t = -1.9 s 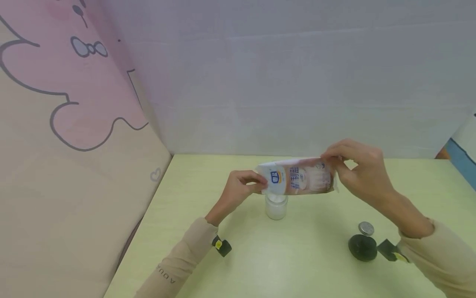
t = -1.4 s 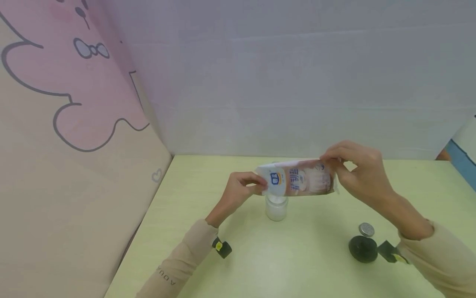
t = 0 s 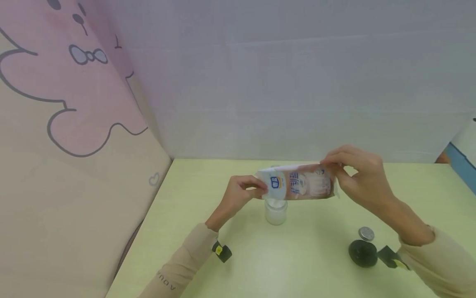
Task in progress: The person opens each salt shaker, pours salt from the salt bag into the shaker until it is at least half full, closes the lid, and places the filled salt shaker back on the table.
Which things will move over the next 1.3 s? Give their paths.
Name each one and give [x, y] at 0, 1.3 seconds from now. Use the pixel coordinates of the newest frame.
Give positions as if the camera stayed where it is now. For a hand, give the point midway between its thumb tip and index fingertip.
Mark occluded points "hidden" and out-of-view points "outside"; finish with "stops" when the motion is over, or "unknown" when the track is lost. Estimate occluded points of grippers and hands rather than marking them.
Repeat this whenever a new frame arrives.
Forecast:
pink and white salt bag: [297, 182] [298, 173]
right hand: [325, 165] [324, 154]

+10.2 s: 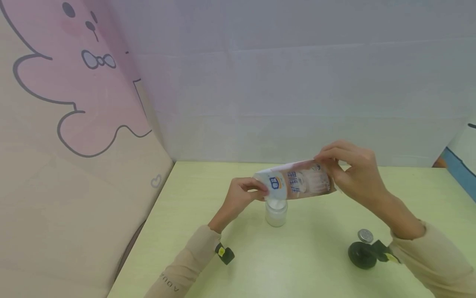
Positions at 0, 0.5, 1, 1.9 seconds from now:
pink and white salt bag: [295, 180] [296, 183] [303, 187] [310, 167]
left hand: [266, 192] [265, 193] [268, 189] [277, 162]
right hand: [319, 161] [321, 164] [338, 173] [346, 163]

